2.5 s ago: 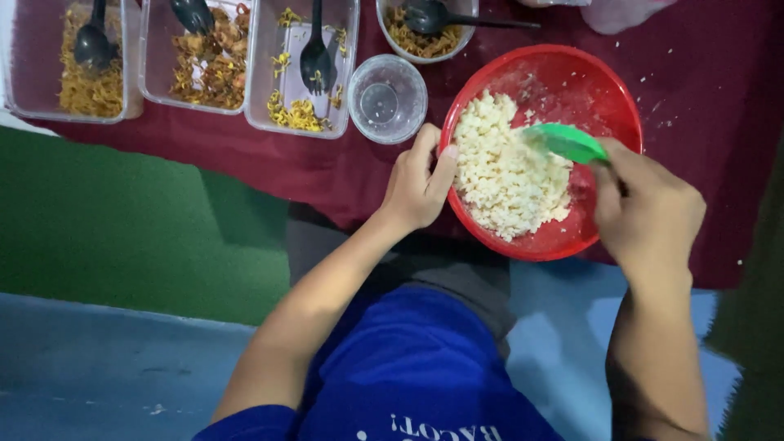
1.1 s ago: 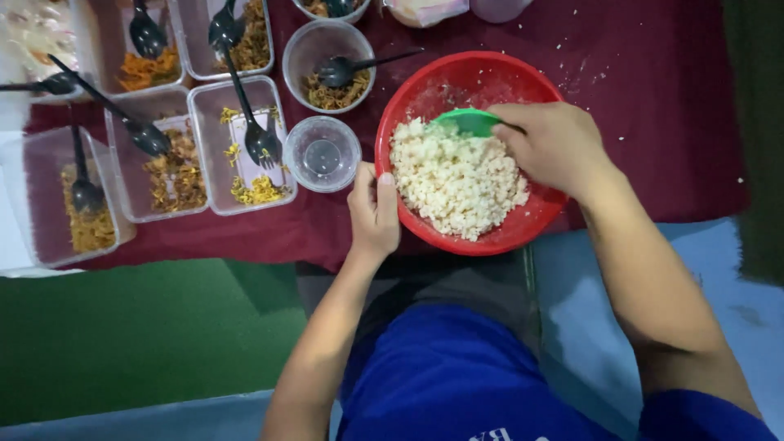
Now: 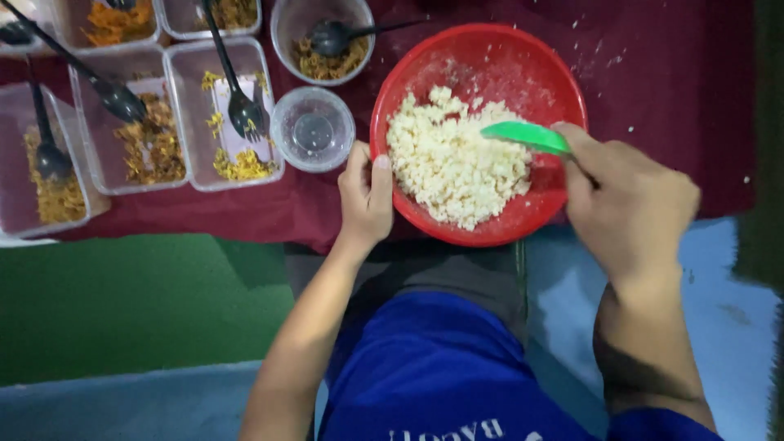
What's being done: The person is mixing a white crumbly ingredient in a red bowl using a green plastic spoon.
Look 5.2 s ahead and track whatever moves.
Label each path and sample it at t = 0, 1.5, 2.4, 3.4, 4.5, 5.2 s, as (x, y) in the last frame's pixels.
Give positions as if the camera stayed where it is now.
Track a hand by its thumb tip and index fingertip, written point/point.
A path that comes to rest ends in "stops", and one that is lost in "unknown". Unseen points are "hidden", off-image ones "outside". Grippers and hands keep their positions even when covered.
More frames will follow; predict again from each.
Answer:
green plastic spoon: (529, 136) (496, 141) (499, 99) (497, 94) (499, 109) (496, 151)
left hand: (380, 158)/(376, 175) (383, 158)/(378, 178) (428, 205)/(411, 208) (375, 139)/(379, 155) (386, 152)/(384, 158) (386, 154)/(383, 162)
right hand: (575, 149)/(561, 126) (535, 163)/(529, 131) (538, 125)/(527, 101) (539, 126)/(524, 96) (538, 135)/(522, 98) (536, 170)/(521, 140)

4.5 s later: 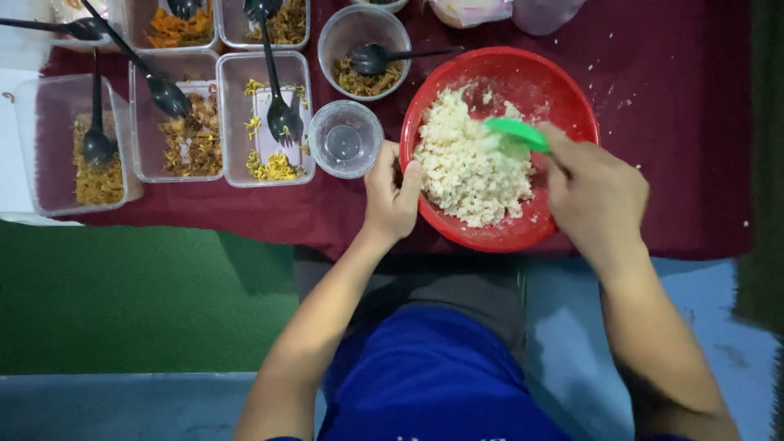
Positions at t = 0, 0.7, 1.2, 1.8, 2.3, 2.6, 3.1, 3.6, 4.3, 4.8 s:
green plastic spoon: (519, 134) (513, 172) (488, 160) (476, 85) (503, 109) (500, 160) (520, 109) (489, 109) (514, 144) (520, 166)
right hand: (554, 160)/(542, 125) (550, 193)/(538, 164) (529, 186)/(511, 154) (511, 102)/(502, 78) (539, 110)/(527, 97) (546, 172)/(530, 148) (548, 144)/(550, 136) (511, 138)/(507, 151) (558, 180)/(549, 140) (558, 200)/(549, 161)

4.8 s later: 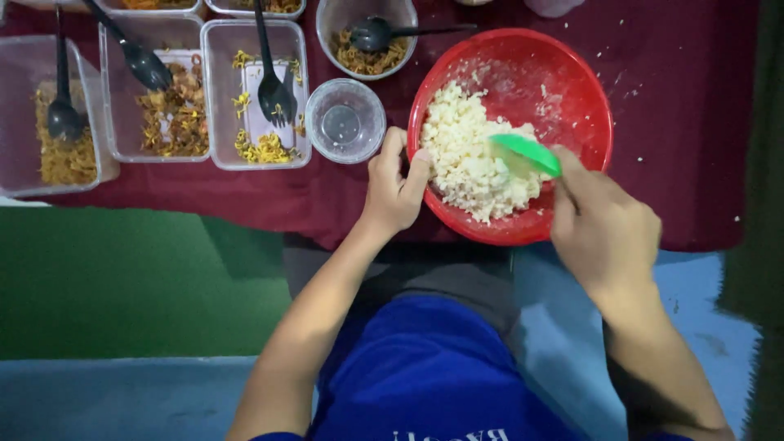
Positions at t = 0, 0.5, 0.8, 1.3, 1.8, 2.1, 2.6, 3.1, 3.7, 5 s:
green plastic spoon: (529, 153) (508, 175) (492, 199) (557, 137) (544, 139) (538, 70) (514, 104) (558, 110) (546, 142) (520, 79)
left hand: (421, 152)/(416, 156) (421, 150)/(415, 158) (423, 150)/(417, 156) (423, 147)/(420, 156) (440, 167)/(423, 156) (438, 163)/(421, 145) (427, 153)/(411, 152) (444, 165)/(428, 154) (435, 152)/(427, 154) (436, 157)/(421, 152)
right hand: (567, 189)/(560, 148) (547, 207)/(538, 169) (533, 228)/(522, 191) (590, 174)/(583, 139) (582, 177)/(569, 160) (575, 113)/(571, 89) (543, 118)/(532, 128) (595, 151)/(589, 103) (580, 175)/(576, 137) (556, 98)/(550, 95)

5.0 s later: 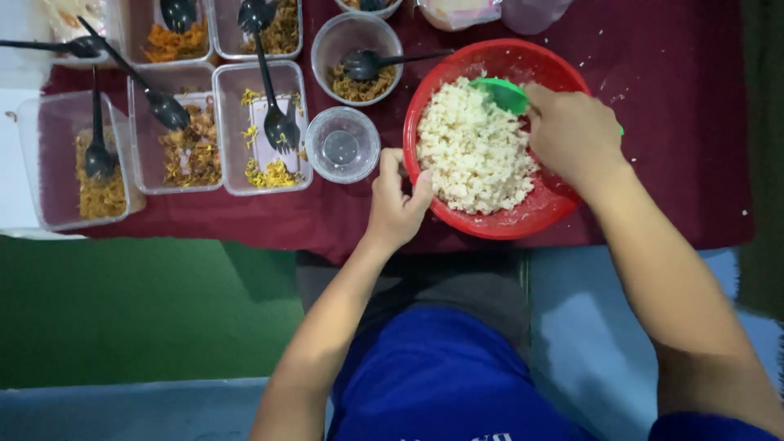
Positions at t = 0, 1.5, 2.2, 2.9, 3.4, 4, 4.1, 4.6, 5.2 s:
green plastic spoon: (503, 96) (498, 136) (527, 148) (498, 176) (527, 73) (522, 106) (534, 105) (542, 139) (499, 179)
left hand: (427, 173)/(414, 169) (428, 172)/(415, 174) (427, 168)/(412, 172) (442, 181)/(419, 166) (431, 174)/(419, 164) (420, 168)/(414, 164) stops
right hand: (539, 111)/(535, 108) (543, 168)/(524, 129) (567, 181)/(554, 143) (533, 198)/(524, 178) (574, 101)/(562, 63) (549, 116)/(533, 115) (561, 118)/(553, 125) (586, 169)/(573, 133) (551, 207)/(529, 170)

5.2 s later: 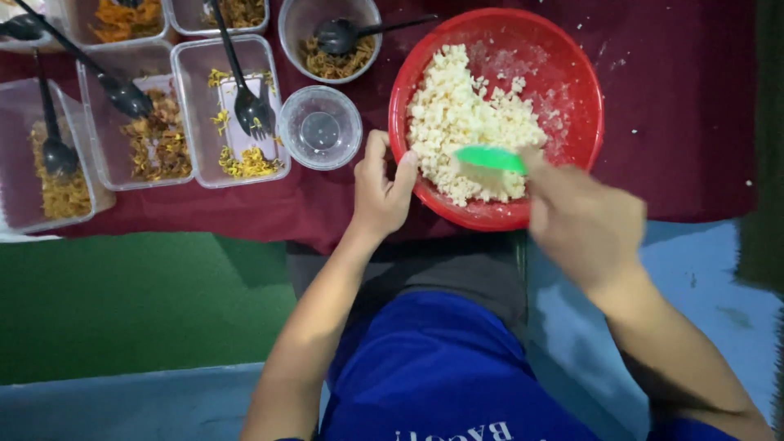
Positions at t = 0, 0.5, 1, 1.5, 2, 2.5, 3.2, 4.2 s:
green plastic spoon: (492, 159) (500, 156) (502, 36) (508, 92) (517, 127) (511, 146) (487, 155) (487, 66)
right hand: (549, 187)/(525, 148) (549, 177)/(533, 145) (560, 73)/(541, 19) (529, 96)/(536, 119) (551, 163)/(540, 116) (547, 178)/(536, 137) (536, 185)/(518, 145) (525, 80)/(517, 85)

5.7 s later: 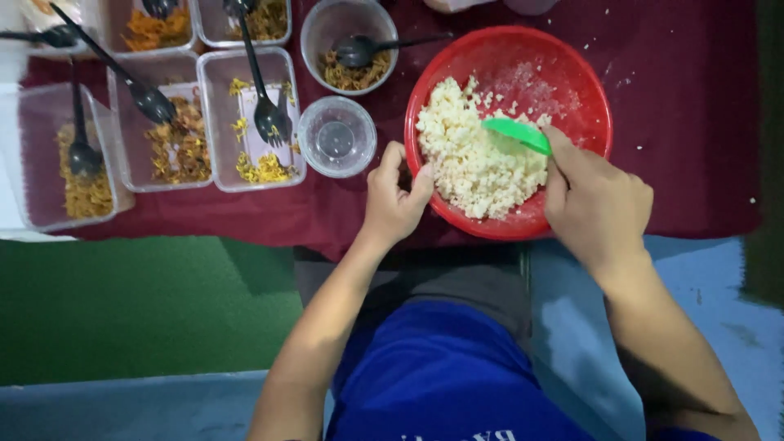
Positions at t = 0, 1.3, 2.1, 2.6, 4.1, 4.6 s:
green plastic spoon: (519, 135) (499, 57) (522, 118) (503, 84) (524, 124) (525, 126)
red mixing bowl: (508, 134) (506, 130) (506, 142) (504, 140) (515, 150) (512, 152)
left hand: (428, 167)/(416, 170) (425, 161)/(415, 167) (412, 159)/(409, 172) (424, 169)/(414, 167) stops
right hand: (562, 166)/(549, 125) (566, 85)/(535, 45) (556, 140)/(546, 118) (558, 98)/(538, 70) (546, 159)/(545, 124) (545, 161)/(542, 129)

